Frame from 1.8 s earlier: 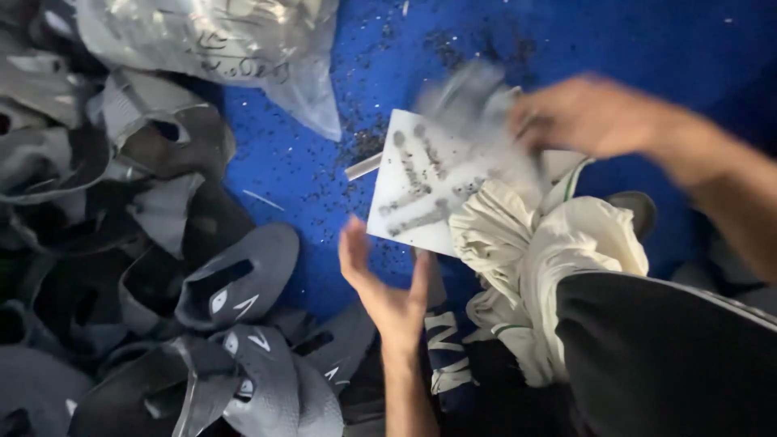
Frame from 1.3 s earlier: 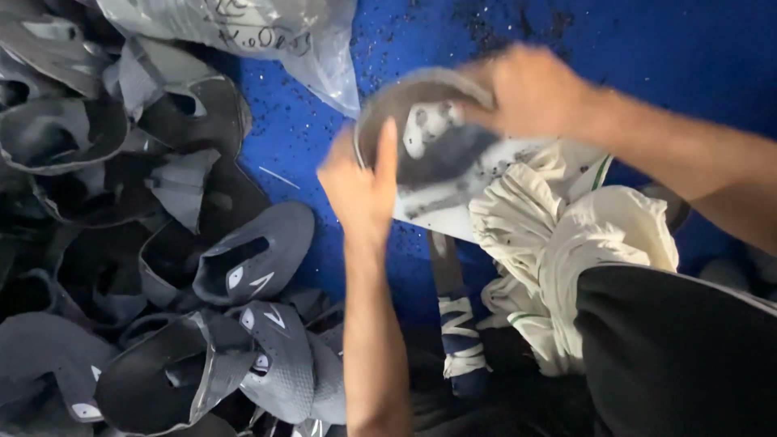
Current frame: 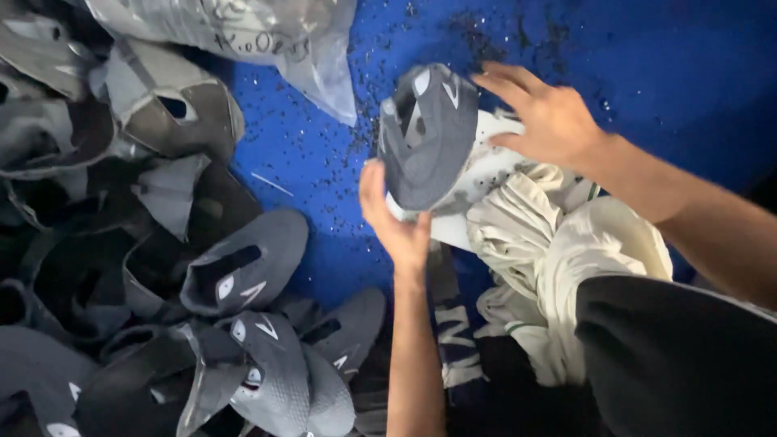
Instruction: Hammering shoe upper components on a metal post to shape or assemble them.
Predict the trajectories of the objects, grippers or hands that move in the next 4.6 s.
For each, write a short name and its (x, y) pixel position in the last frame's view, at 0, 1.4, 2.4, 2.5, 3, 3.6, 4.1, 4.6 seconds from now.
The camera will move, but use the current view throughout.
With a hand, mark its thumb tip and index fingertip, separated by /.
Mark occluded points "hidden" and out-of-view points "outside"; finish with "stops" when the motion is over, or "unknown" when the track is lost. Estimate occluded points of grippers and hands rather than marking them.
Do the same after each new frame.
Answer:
flat metal striking bar with wrapped handle: (450, 313) (450, 313) (444, 231) (430, 236) (413, 384) (384, 426) (308, 389) (424, 205)
slim metal hole punch: hidden (486, 96) (456, 155) (459, 118) (444, 138) (443, 118) (443, 104) (446, 111)
gray shoe upper with white logos: (427, 136) (439, 148) stops
left hand: (429, 192)/(377, 157) (479, 321)/(426, 287) (475, 264)/(448, 255) (468, 268)/(442, 268) (458, 291)/(451, 295) (450, 328)/(401, 328) (461, 287)/(417, 285) (461, 243)/(429, 244)
right hand: (489, 139)/(481, 73) (474, 109)/(468, 106) (467, 164)/(445, 155) (449, 135)/(441, 142) (445, 142)/(449, 146) (439, 125)/(434, 132) (436, 101)/(429, 114) (449, 130)/(428, 124)

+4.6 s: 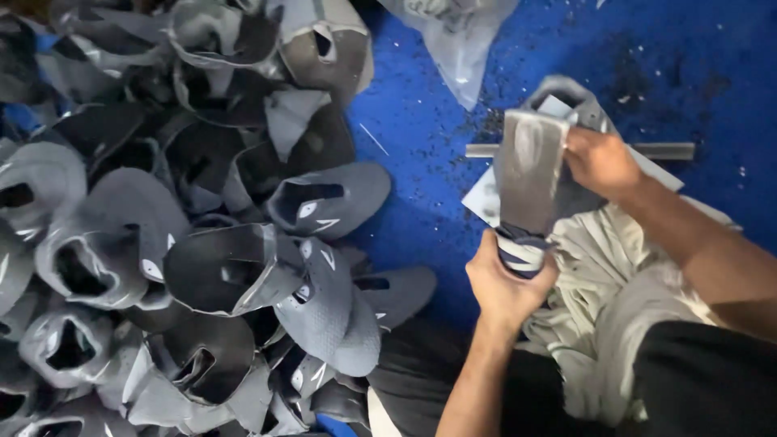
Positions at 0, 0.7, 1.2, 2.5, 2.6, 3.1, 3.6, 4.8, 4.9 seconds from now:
flat metal striking bar with wrapped handle: (527, 200) (465, 234) (521, 198) (504, 298) (504, 304) (508, 292) (508, 292) (438, 342) (466, 247)
slim metal hole punch: (568, 129) (579, 96) (571, 106) (540, 172) (537, 178) (535, 185) (540, 179) (524, 158) (518, 169)
left hand: (547, 247)/(513, 238) (524, 277)/(497, 271) (539, 247)/(513, 234) (521, 342)/(481, 323) (520, 331)/(482, 316) (506, 278)/(431, 244) (533, 339)/(489, 280) (495, 290)/(455, 279) (507, 260)/(489, 250)
right hand: (563, 148)/(545, 135) (575, 87)/(567, 97) (559, 119)/(554, 113) (530, 180)/(527, 184) (529, 186)/(526, 189) (538, 191)/(527, 191) (535, 180)/(523, 184) (524, 162)/(513, 151) (532, 175)/(510, 159)

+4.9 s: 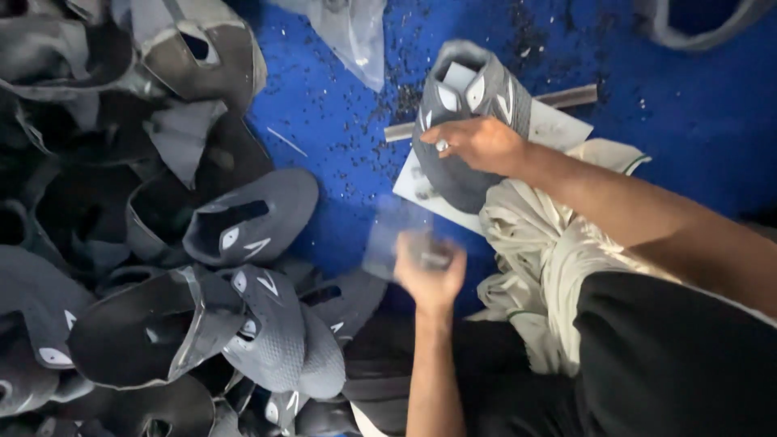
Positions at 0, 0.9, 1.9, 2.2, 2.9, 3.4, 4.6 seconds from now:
flat metal striking bar with wrapped handle: (407, 243) (393, 199) (431, 155) (475, 303) stops
slim metal hole punch: (442, 147) (450, 74) (529, 26) (555, 10) (541, 79) (530, 138) (508, 79)
gray shoe upper with white logos: hidden hidden hidden outside outside (479, 204) (485, 110)
left hand: (450, 245)/(431, 238) (453, 236)/(425, 239) (454, 209)/(425, 200) (451, 307)/(429, 303) (363, 217)/(368, 216) (428, 199)/(421, 190) (493, 315)/(446, 261)
right hand: (457, 149)/(431, 138) (440, 78)/(435, 83) (448, 102)/(431, 92) (541, 23)/(525, 20) outside (537, 148)/(500, 150) (498, 85)/(490, 83)

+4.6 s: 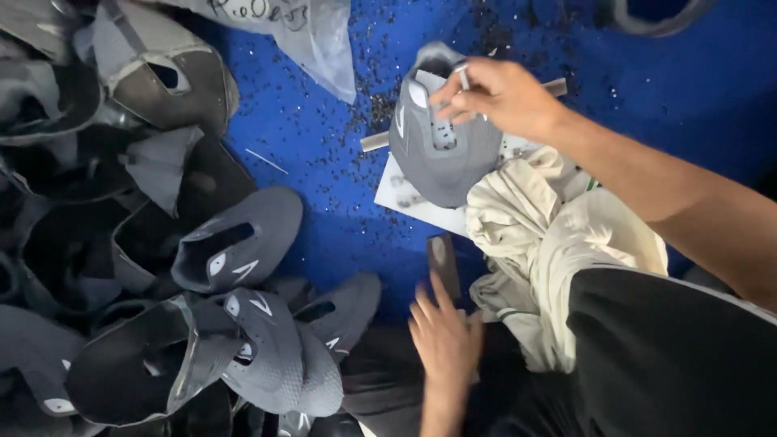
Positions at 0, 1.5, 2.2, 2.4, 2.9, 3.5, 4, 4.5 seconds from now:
flat metal striking bar with wrapped handle: (448, 291) (444, 188) (395, 182) (325, 373) (344, 200) (393, 217) (383, 250) (382, 237)
slim metal hole punch: (467, 85) hidden (457, 54) (448, 65) (453, 44) (435, 60) (414, 151) (414, 118)
left hand: (479, 317)/(428, 268) (463, 234)/(440, 228) (450, 230)/(426, 224) (437, 256)/(399, 264) (440, 241)/(408, 242) (442, 253)/(418, 251) (434, 247)/(415, 250) (433, 236)/(411, 229)
right hand: (457, 92)/(451, 90) (445, 136)/(433, 133) (442, 69)/(442, 74) (440, 65)/(435, 72) (449, 29)/(444, 42) (424, 72)/(420, 70) (416, 149)/(412, 156) (414, 122)/(407, 121)

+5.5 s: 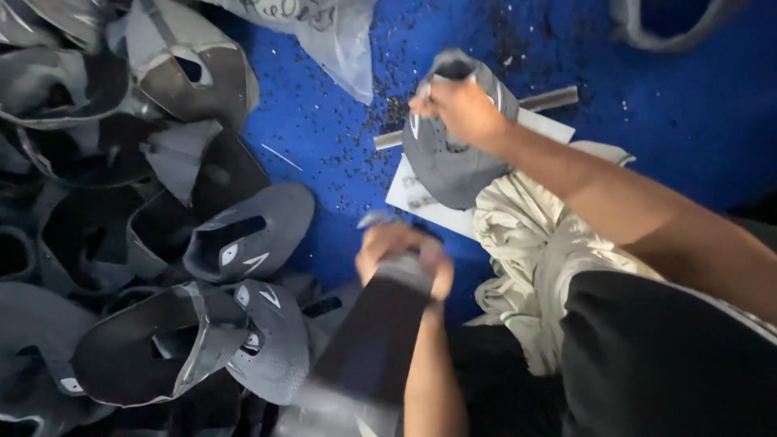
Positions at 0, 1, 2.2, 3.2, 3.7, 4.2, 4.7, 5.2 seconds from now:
flat metal striking bar with wrapped handle: (370, 340) (458, 324) (458, 324) (458, 324) (458, 324) (418, 265) (434, 223) (410, 333)
slim metal hole punch: (426, 95) (545, 36) (569, 131) (503, 109) (473, 99) (463, 132) (479, 99) (462, 132)
gray shoe upper with white logos: hidden hidden (454, 163) (457, 136) (463, 131) stops
left hand: (436, 227)/(405, 225) (457, 343)/(440, 335) (407, 201)/(399, 191) (444, 208)/(467, 176) (490, 332)/(440, 287) (484, 338)/(410, 285) (467, 260)/(441, 260) (485, 250)/(448, 237)
right hand: (426, 105)/(421, 104) (546, 22)/(539, 28) (539, 141)/(529, 116) (525, 188)/(487, 157) (467, 116)/(463, 111) (466, 140)/(455, 140) (469, 104)/(463, 109) (469, 137)/(453, 137)

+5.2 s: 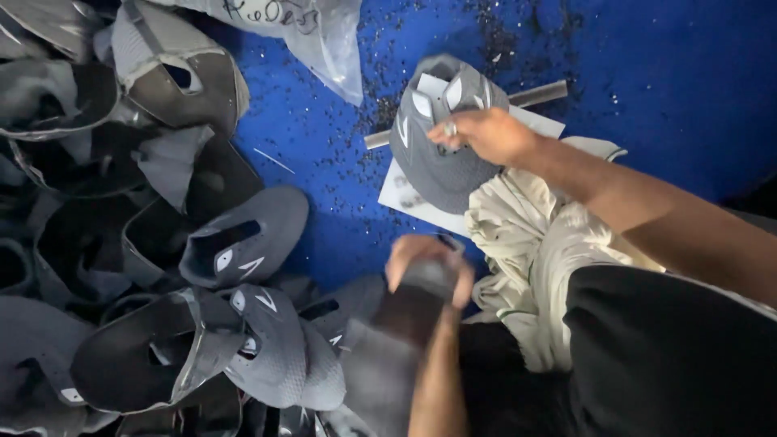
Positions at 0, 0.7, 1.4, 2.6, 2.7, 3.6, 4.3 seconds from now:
flat metal striking bar with wrapped handle: (398, 334) (444, 177) (392, 187) (390, 246) (412, 201) (385, 330) (384, 197)
slim metal hole punch: (449, 130) (456, 90) (464, 47) (420, 149) (421, 136) (417, 114) (415, 78)
left hand: (471, 248)/(435, 236) (473, 228)/(446, 224) (452, 235)/(427, 234) (443, 243)/(420, 242) (449, 243)/(424, 239) (433, 246)/(412, 241) (445, 232)/(417, 225)
right hand: (456, 134)/(441, 134) (452, 120)/(441, 117) (452, 56)/(450, 65) (422, 155)/(409, 151) (433, 141)/(415, 136) (420, 124)/(407, 119) (407, 81)/(404, 92)

